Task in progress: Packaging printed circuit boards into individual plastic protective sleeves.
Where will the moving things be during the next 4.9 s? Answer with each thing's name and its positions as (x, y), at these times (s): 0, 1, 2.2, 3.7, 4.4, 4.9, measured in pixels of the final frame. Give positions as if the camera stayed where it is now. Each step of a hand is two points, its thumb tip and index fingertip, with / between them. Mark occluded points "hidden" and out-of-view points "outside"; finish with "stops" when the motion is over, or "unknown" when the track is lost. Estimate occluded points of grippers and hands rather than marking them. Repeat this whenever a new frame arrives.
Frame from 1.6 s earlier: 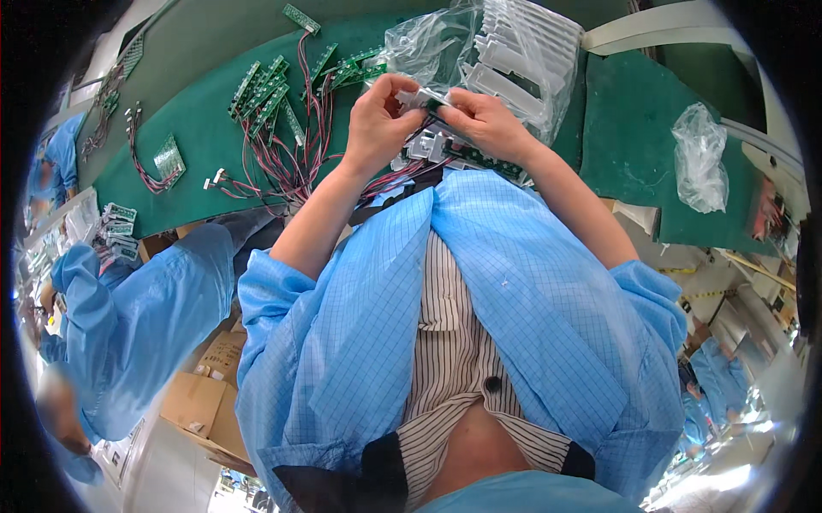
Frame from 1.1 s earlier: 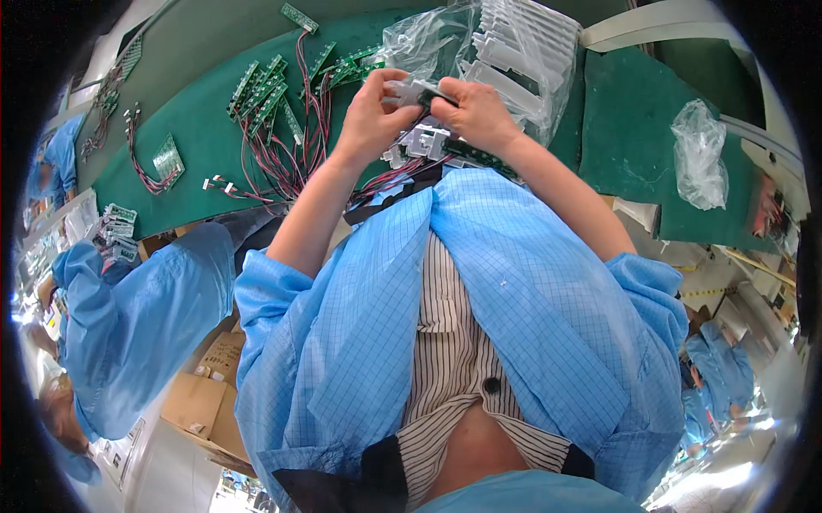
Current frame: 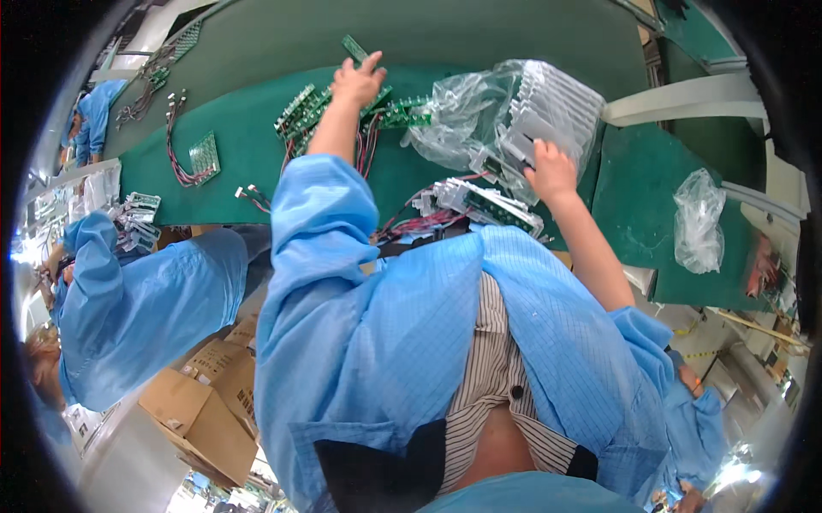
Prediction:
green circuit board with wires: (356, 50) (472, 106) (486, 170) (470, 167) (474, 174) (497, 162)
white plastic sleeve: (529, 141) (511, 153) (494, 159) (465, 159) (465, 165) (482, 159)
left hand: (375, 72)/(367, 56) (428, 113)/(439, 91) (452, 158)/(473, 146) (455, 170)/(453, 152) (456, 173)/(454, 159) (442, 176)/(443, 177)
right hand: (523, 167)/(533, 147) (510, 128)/(485, 136) (493, 150)/(471, 150) (473, 176)/(484, 177) (472, 179)/(486, 177) (491, 171)/(493, 168)

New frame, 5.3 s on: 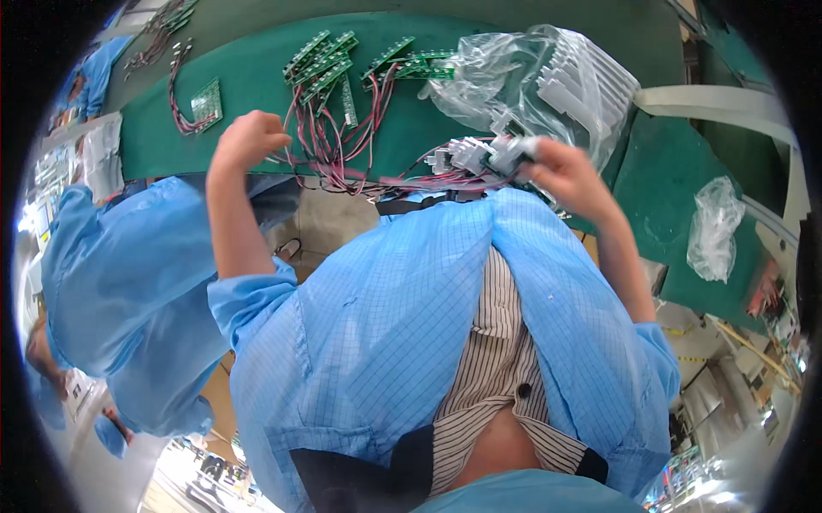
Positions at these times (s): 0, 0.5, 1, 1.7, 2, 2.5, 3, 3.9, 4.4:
green circuit board with wires: (389, 54) (389, 54) outside (482, 28) (505, 89) (521, 132) (506, 119) (501, 119) (542, 149)
white plastic sleeve: (569, 103) (566, 100) (560, 97) (654, 80) (557, 96) (529, 120) (519, 114) (493, 105) (526, 138)
left hand: (290, 124)/(280, 130) (389, 64)/(377, 58) (330, 27)/(323, 23) (450, 65)/(455, 46) (469, 86)/(478, 62) (489, 120)/(509, 103) (483, 121)/(503, 81) (479, 113)/(478, 97) (318, 97)/(308, 111)
right hand: (534, 167)/(531, 145) (560, 118)/(566, 108) (549, 111)/(557, 90) (661, 81)/(643, 65) (576, 84)/(554, 83) (523, 104)/(504, 106) (515, 141)/(507, 126) (495, 122)/(512, 125) (546, 154)/(548, 145)

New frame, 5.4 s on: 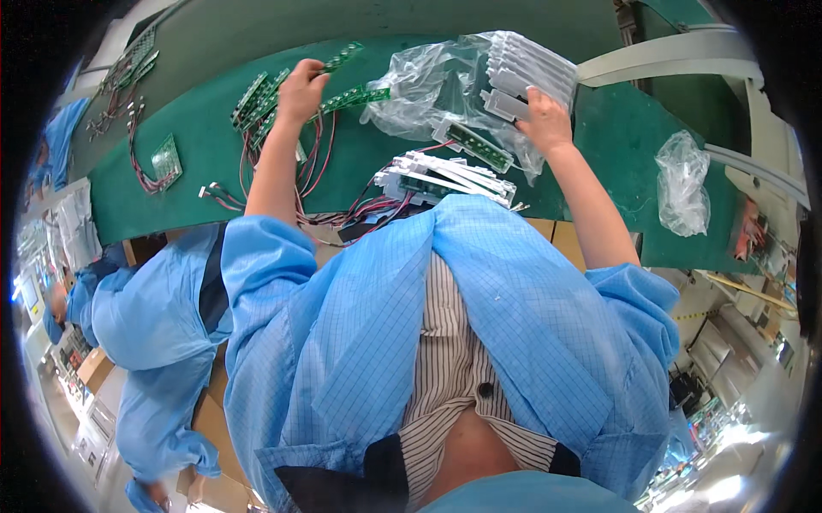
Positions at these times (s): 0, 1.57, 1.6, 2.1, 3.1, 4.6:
green circuit board with wires: (339, 59) (468, 136) (468, 135) (466, 135) (460, 137) (451, 118)
white plastic sleeve: (511, 108) (471, 123) (471, 123) (469, 125) (463, 125) (437, 112)
left hand: (327, 75)/(321, 64) (432, 133)/(448, 115) (431, 132)/(447, 114) (425, 131)/(444, 113) (436, 131)/(450, 96) (363, 126)/(372, 128)
right hand: (523, 121)/(525, 104) (461, 102)/(442, 111) (461, 102)/(441, 111) (459, 105)/(437, 112) (451, 130)/(438, 118) (446, 125)/(459, 127)

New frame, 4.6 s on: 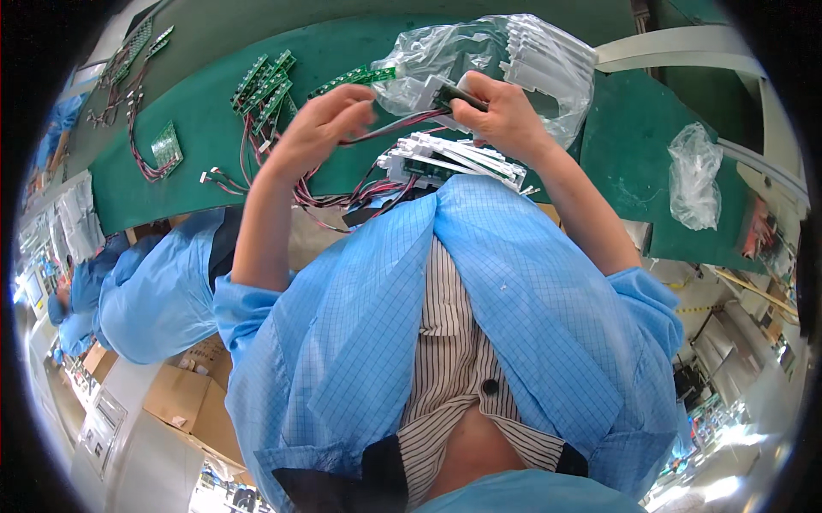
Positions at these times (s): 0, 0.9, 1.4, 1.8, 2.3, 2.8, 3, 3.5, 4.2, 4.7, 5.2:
green circuit board with wires: (462, 100) (438, 103) (436, 106) (436, 103) (442, 103) (457, 125) (456, 116) (462, 120) (440, 94) (495, 114) (476, 131)
white plastic sleeve: (447, 94) (425, 94) (428, 96) (428, 92) (429, 96) (453, 112) (453, 106) (456, 109) (431, 81) (477, 102) (467, 138)
left hand: (369, 108)/(380, 109) (409, 103)/(413, 99) (404, 97)/(414, 95) (403, 92)/(418, 91) (427, 106)/(414, 93) (417, 109)/(402, 111) (432, 113)/(421, 117) (420, 94)/(410, 97) (425, 91)/(420, 90) (254, 72)/(254, 91) (306, 114)/(299, 99)
right hand: (456, 107)/(470, 110) (432, 106)/(451, 102) (432, 110)/(449, 106) (431, 106)/(450, 101) (440, 103)/(447, 105) (438, 118)/(428, 103) (439, 101)/(425, 89) (445, 104)/(434, 96) (434, 95)/(434, 101) (471, 132)/(474, 118) (471, 127)/(480, 112)

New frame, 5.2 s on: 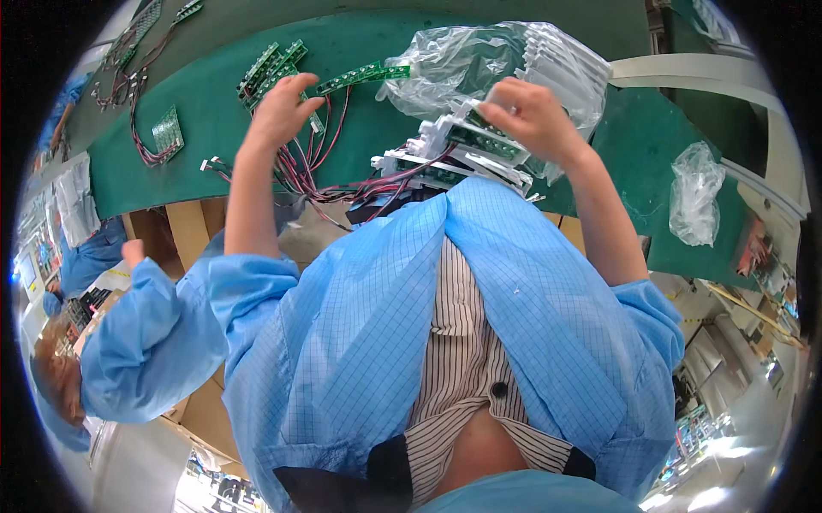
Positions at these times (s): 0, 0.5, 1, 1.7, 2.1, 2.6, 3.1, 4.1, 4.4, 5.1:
green circuit board with wires: (488, 131) (473, 116) stops
white plastic sleeve: (478, 136) (468, 121) stops
green circuit board with wires: (344, 80) (332, 29) (487, 34) (506, 122) (508, 121) (506, 117) (504, 127) (481, 123) (464, 98) (541, 107)
white plastic sleeve: (552, 85) (544, 85) (500, 80) (505, 98) (511, 109) (512, 107) (506, 112) (462, 92) (453, 81) (529, 88)
left hand: (312, 100)/(304, 84) (324, 58)/(319, 47) (414, 48)/(425, 23) (458, 98)/(481, 83) (460, 101)/(481, 91) (462, 100)/(480, 86) (464, 105)/(480, 88) (456, 101)/(450, 96) (446, 91)/(437, 91) (347, 69)/(347, 87)
right hand: (485, 127)/(495, 111) (544, 101)/(550, 87) (501, 108)/(506, 57) (505, 82)/(476, 82) (498, 82)/(470, 86) (499, 81)/(470, 84) (487, 95)/(471, 95) (472, 106)/(467, 106) (464, 98)/(473, 103) (520, 79)/(513, 73)

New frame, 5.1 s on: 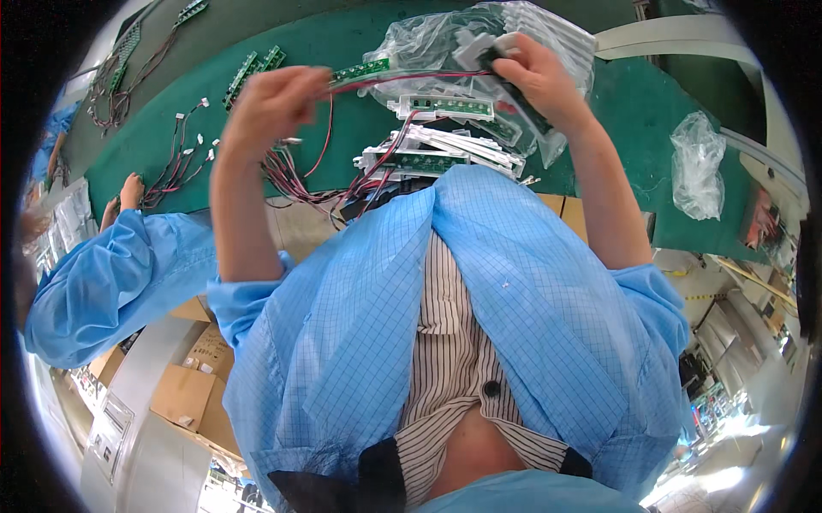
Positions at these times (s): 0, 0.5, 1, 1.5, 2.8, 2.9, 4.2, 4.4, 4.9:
green circuit board with wires: (450, 106) (450, 106) (441, 102) (457, 82) (557, 38) (588, 47) (503, 84) (548, 103) (641, 146)
white plastic sleeve: (444, 112) (444, 112) (434, 103) (450, 89) (558, 31) (591, 43) (490, 72) (529, 92) (637, 135)
green circuit board with wires: (516, 87) (455, 164) (461, 137) (461, 137) hidden hidden hidden hidden hidden
white plastic sleeve: (501, 71) (448, 159) (455, 143) (455, 143) hidden hidden hidden hidden hidden
bunch of sleeved circuit boards with wires: (439, 154) (439, 154) (439, 154) (439, 154) (312, 155) (311, 153) (81, 166) (98, 153) (138, 137)
left hand: (313, 79)/(318, 96) (363, 109)/(362, 101) (397, 92)/(398, 86) (361, 204)/(358, 151) (280, 195)/(287, 189) (278, 185)/(283, 186) (53, 183)/(57, 187) (62, 166)/(64, 169) (151, 160)/(152, 164)
right hand: (489, 62)/(481, 58) (459, 168)/(460, 150) (466, 112)/(454, 97) (475, 103)/(481, 77) (539, 63)/(542, 49) (552, 58)/(555, 42) (495, 114)/(501, 92) (527, 132)/(537, 117) (605, 178)/(606, 143)

